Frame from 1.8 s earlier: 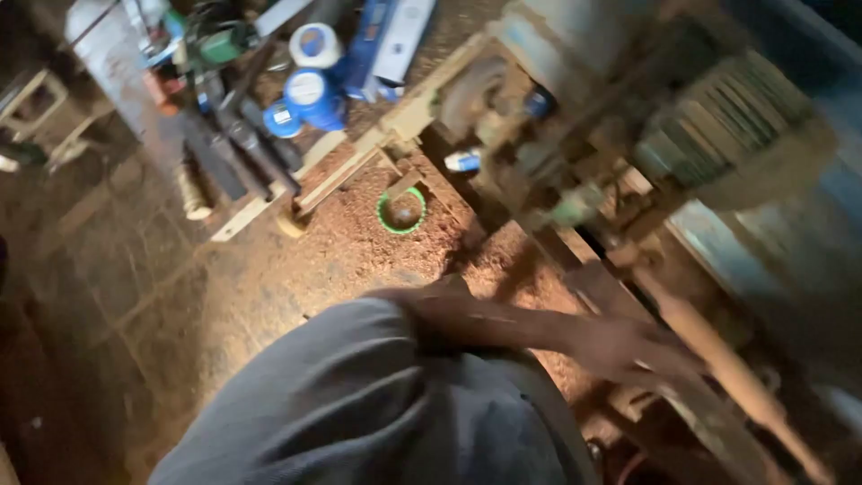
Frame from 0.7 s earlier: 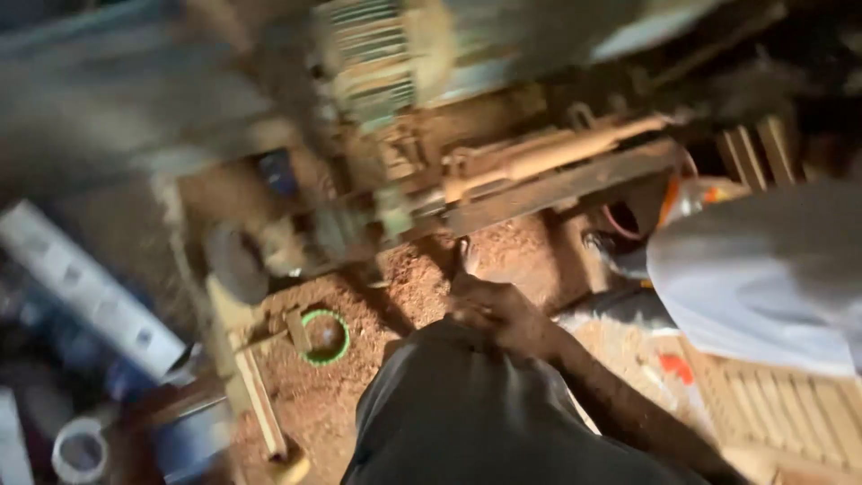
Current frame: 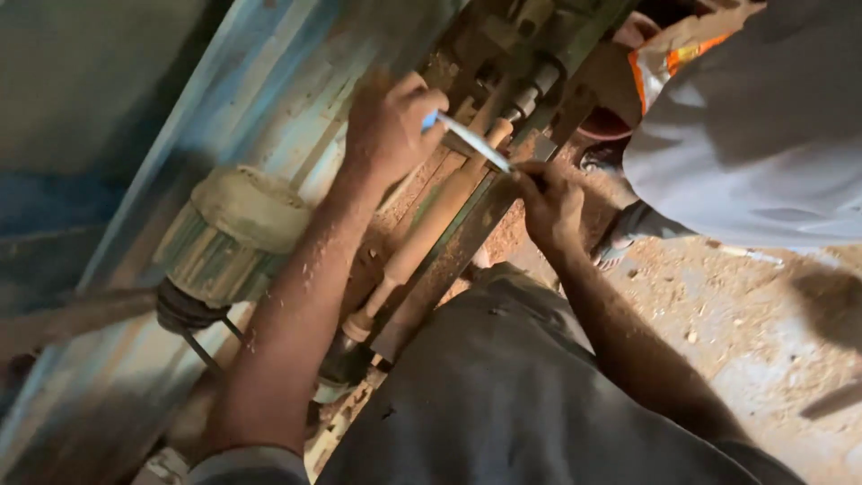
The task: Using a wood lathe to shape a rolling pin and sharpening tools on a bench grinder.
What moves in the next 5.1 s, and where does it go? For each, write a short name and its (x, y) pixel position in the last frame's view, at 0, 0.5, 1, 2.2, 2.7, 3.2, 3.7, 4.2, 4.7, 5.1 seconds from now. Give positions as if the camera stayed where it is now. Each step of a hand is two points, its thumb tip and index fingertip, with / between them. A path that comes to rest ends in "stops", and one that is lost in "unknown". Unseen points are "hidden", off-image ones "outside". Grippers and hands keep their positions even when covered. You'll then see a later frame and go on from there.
blue tape measure: (430, 120) (430, 94) (430, 100) (427, 110) (409, 127) (341, 251) (329, 260) (328, 263) (330, 272) (314, 302)
left hand: (441, 135)/(437, 120) (443, 115)/(440, 111) (445, 118)/(442, 114) (443, 131)/(438, 125) (426, 148)/(423, 143) (358, 259)/(359, 253) (350, 261)/(350, 258) (351, 266)/(349, 262) (351, 274)/(350, 270) (326, 302)/(332, 268)
right hand: (515, 177)/(520, 172) (507, 177)/(512, 172) (508, 179)/(512, 176) (506, 184)/(511, 179) (500, 193)/(506, 189) (436, 296)/(437, 290) (426, 303)/(429, 295) (428, 306)/(430, 302) (425, 319)/(428, 312) (413, 325)/(414, 320)

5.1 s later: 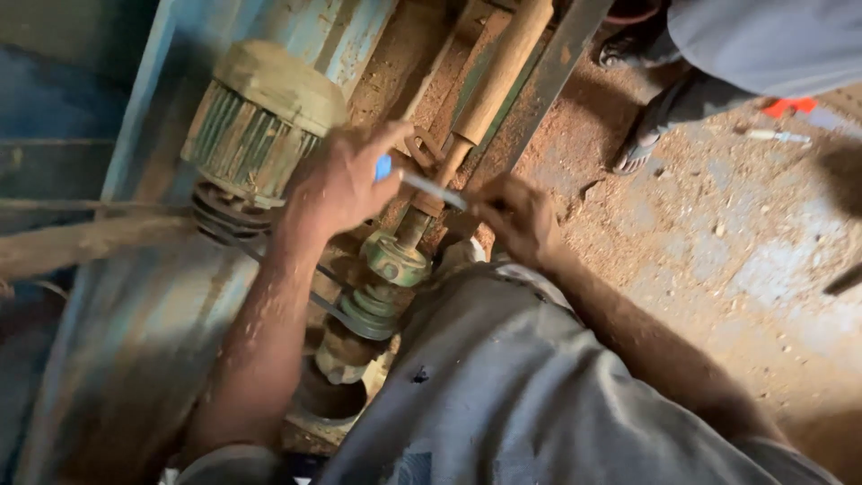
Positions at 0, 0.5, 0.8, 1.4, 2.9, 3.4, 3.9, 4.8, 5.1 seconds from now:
blue tape measure: (382, 167) (362, 279) (411, 394) outside hidden hidden hidden hidden hidden
flat steel turning chisel: hidden hidden hidden outside (605, 196) (495, 173) (480, 166) (470, 160) (463, 160)
left hand: (396, 167)/(399, 128) (364, 267)/(347, 249) (436, 404)/(395, 391) outside (13, 402)/(97, 365) (446, 185)/(468, 186) (445, 141)/(469, 140) (440, 142)/(458, 143) (433, 148)/(452, 149)
right hand: (479, 199)/(478, 196) (437, 213)/(417, 164) (419, 250)/(400, 216) outside (631, 222)/(608, 181) (516, 190)/(516, 193) (482, 191)/(484, 198) (492, 187)/(487, 182) (490, 173)/(485, 170)

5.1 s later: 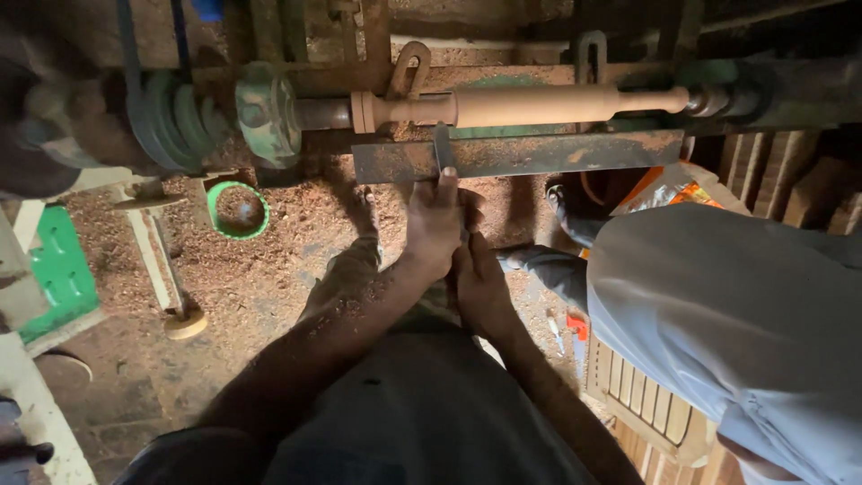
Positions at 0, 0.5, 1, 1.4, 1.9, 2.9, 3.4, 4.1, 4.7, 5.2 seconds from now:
flat steel turning chisel: (454, 205) (460, 200) (444, 207) (454, 202) (456, 200) (436, 203) (438, 205) (435, 208) (433, 205) (422, 206)
left hand: (449, 171)/(459, 190) (442, 172)/(457, 179) (446, 171)/(457, 190) (448, 169)/(459, 188) (436, 165)/(455, 171) (421, 167)/(431, 177) (425, 170)/(438, 171) (427, 171)/(439, 183) (421, 172)/(435, 175) (418, 174)/(435, 187)
right hand: (463, 243)/(457, 230) (475, 235)/(469, 235) (435, 240)/(426, 238) (464, 227)/(472, 185) (472, 231)/(462, 230) (448, 227)/(438, 230) (443, 232)/(434, 224) (443, 234)/(436, 225) (443, 230)/(436, 222) (420, 241)/(422, 214)

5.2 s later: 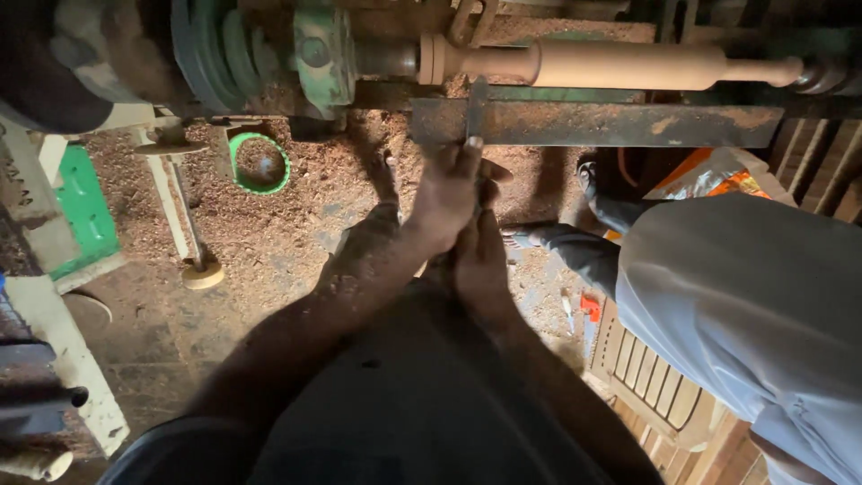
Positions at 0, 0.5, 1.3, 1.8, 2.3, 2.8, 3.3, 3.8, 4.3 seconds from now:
flat steel turning chisel: (473, 178) (482, 169) (466, 188) (472, 194) (451, 184) (451, 178) stops
left hand: (474, 141)/(489, 158) (461, 132)/(479, 143) (470, 145)/(485, 159) (457, 148)/(474, 144) (436, 132)/(456, 154) (438, 132)/(464, 152) stops
right hand: (469, 216)/(472, 187) (493, 202)/(488, 207) (451, 224)/(448, 210) (481, 220)/(473, 234) (458, 207)/(455, 223) (458, 208)/(452, 211) (455, 207)/(444, 219) (451, 210)/(442, 224) (445, 206)/(427, 212)

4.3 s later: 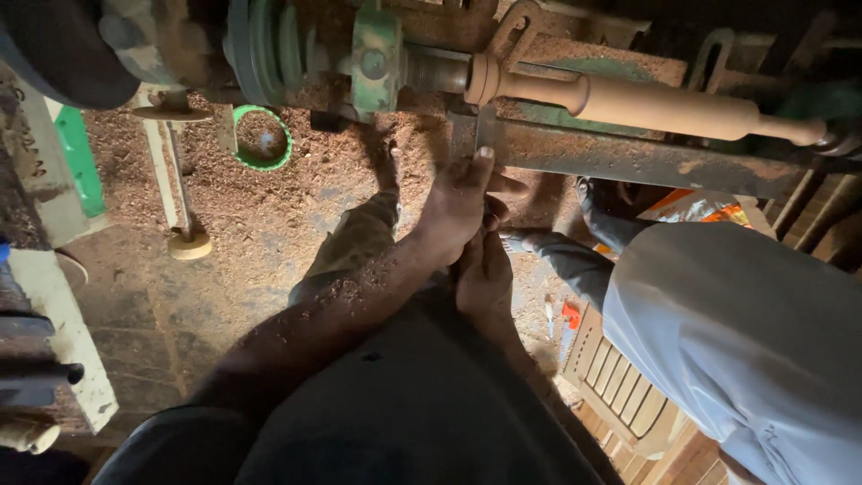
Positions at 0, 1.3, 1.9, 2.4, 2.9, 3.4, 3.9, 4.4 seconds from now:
flat steel turning chisel: (481, 197) (490, 191) (505, 194) (493, 196) (507, 203) (499, 198) (494, 191) (515, 194)
left hand: (483, 149)/(501, 176) (500, 143)/(512, 171) (502, 147)/(521, 174) (502, 148)/(515, 175) (499, 151)/(515, 158) (499, 146)/(511, 175) (506, 150)/(515, 169) (510, 144)/(527, 155)
right hand: (478, 226)/(457, 228) (477, 232)/(474, 214) (500, 223)/(491, 225) (477, 226)/(467, 222) (511, 224)/(506, 245) (494, 225)/(479, 228) (483, 220)/(470, 218) (524, 214)/(509, 231)

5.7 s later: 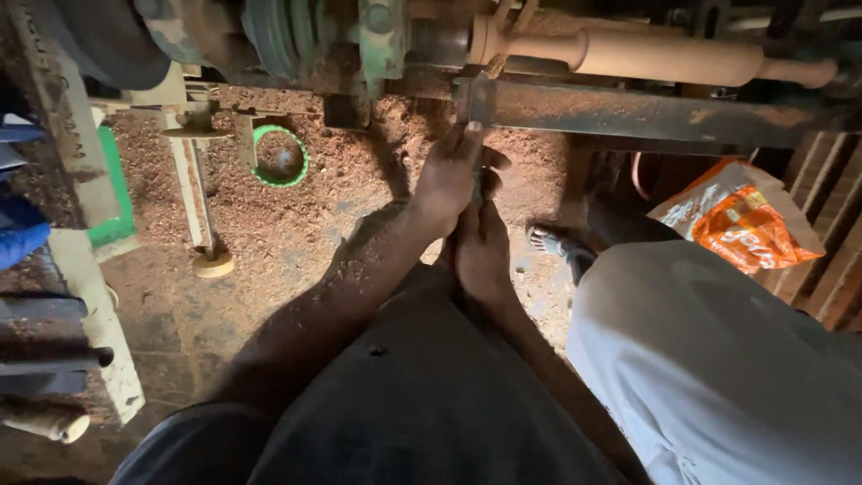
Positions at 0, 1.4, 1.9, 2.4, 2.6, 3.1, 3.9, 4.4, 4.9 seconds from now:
left hand: (475, 137)/(491, 133) (474, 120)/(484, 139) (473, 121)/(490, 141) (481, 122)/(496, 143) (482, 126)/(498, 145) (482, 119)/(494, 140) (472, 114)/(484, 131) (468, 115)/(478, 133) (465, 116)/(474, 133)
right hand: (461, 213)/(465, 195) (489, 199)/(487, 186) (485, 197)/(474, 200) (472, 203)/(472, 186) (475, 198)/(463, 195) (482, 196)/(475, 185) (484, 185)/(469, 198) stops

